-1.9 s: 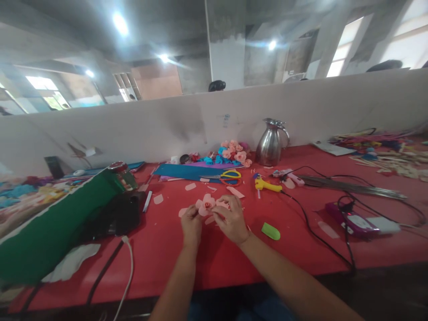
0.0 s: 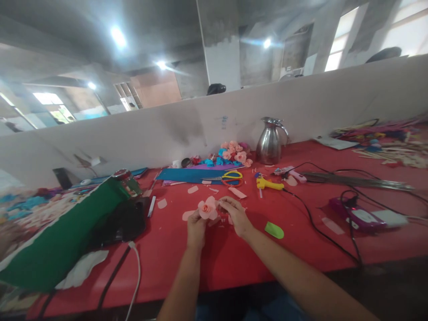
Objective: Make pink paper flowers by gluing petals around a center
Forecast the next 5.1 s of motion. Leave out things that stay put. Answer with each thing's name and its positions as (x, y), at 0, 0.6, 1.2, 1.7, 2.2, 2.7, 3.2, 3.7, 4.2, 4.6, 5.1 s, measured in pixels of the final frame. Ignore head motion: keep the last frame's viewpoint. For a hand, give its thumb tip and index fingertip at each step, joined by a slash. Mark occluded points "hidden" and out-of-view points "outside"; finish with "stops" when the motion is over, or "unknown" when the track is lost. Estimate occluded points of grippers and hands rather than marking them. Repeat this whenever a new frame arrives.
pink paper flower: (208, 209) (210, 210) (206, 206) (209, 208) (211, 210) (212, 210) (212, 206) (211, 207) (206, 200) (209, 200) (211, 205)
right hand: (220, 202)/(219, 207) (220, 203)/(220, 211) (222, 202)/(219, 207) (215, 215)/(212, 215) (217, 216)/(215, 219) (219, 216)/(213, 217) (217, 213)/(212, 213) (214, 213)/(211, 214) (213, 211)/(210, 207) (215, 209)/(213, 209) (212, 213)/(213, 211)

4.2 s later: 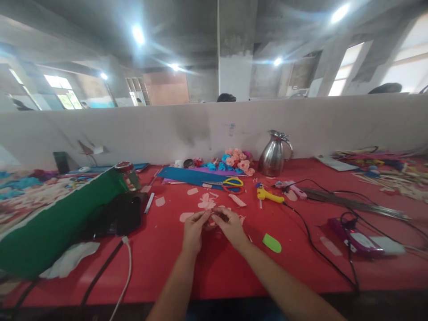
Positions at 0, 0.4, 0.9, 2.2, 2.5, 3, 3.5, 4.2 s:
pink paper flower: (207, 203) (210, 203) (212, 209) (216, 204) (219, 189) (217, 187) (218, 189) (242, 152)
left hand: (211, 213)/(211, 212) (213, 214)/(214, 213) (212, 218)/(214, 217) (219, 213)/(221, 208) (214, 197)/(218, 196) (206, 195)/(214, 194) (207, 194)/(213, 194) (208, 195)/(213, 190)
right hand: (214, 215)/(211, 210) (215, 214)/(213, 213) (212, 217)/(213, 215) (223, 209)/(219, 212) (236, 191)/(234, 188) (223, 183)/(220, 183) (225, 185)/(223, 187) (248, 150)/(247, 151)

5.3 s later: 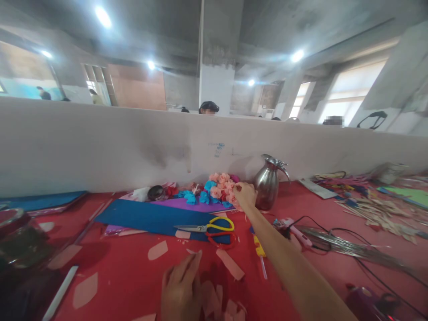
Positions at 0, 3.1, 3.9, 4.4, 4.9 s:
left hand: (192, 272)/(200, 255) (145, 317)/(155, 290) (197, 317)/(205, 317) (205, 286)/(213, 269) (129, 277)/(134, 274)
right hand: (236, 187)/(234, 187) outside (240, 305)/(235, 305) (242, 277)/(234, 276) (247, 272)/(239, 265)

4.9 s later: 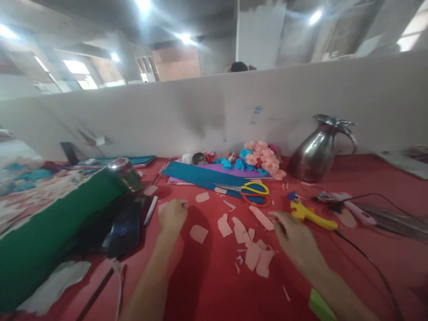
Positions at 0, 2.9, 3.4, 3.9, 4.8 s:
bundle of thin metal wires: (398, 223) outside (422, 199) (398, 148) (209, 194)
right hand: (275, 221)/(268, 216) outside unknown

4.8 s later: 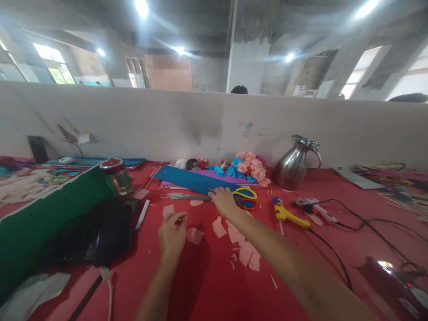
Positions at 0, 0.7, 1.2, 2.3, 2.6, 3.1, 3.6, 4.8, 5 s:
scissors with yellow and red handles: (239, 197) (234, 194) (232, 186) (292, 159) (277, 157) (230, 186) (237, 190) stops
single thin wire stem: hidden hidden hidden hidden hidden (204, 200) (215, 216) (225, 245) (225, 245)
left hand: (184, 216)/(187, 215) (203, 200)/(208, 199) unknown
right hand: (212, 200)/(209, 196) (248, 202)/(242, 197) (245, 182)/(238, 177) (288, 180)/(290, 169) (274, 176)/(274, 169) (237, 192)/(232, 185) (222, 225)/(219, 234) (239, 215)/(236, 217) (239, 215)/(236, 217)

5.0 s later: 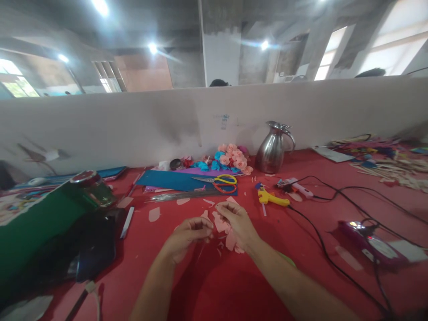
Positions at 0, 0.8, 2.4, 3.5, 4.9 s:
single thin wire stem: (205, 237) (199, 210) (197, 211) hidden hidden
left hand: (213, 231)/(213, 227) (199, 215)/(199, 215) (194, 217)/(193, 218) (182, 212)/(185, 211) (198, 218)/(205, 210)
right hand: (218, 207)/(216, 209) (232, 186)/(226, 181) unknown

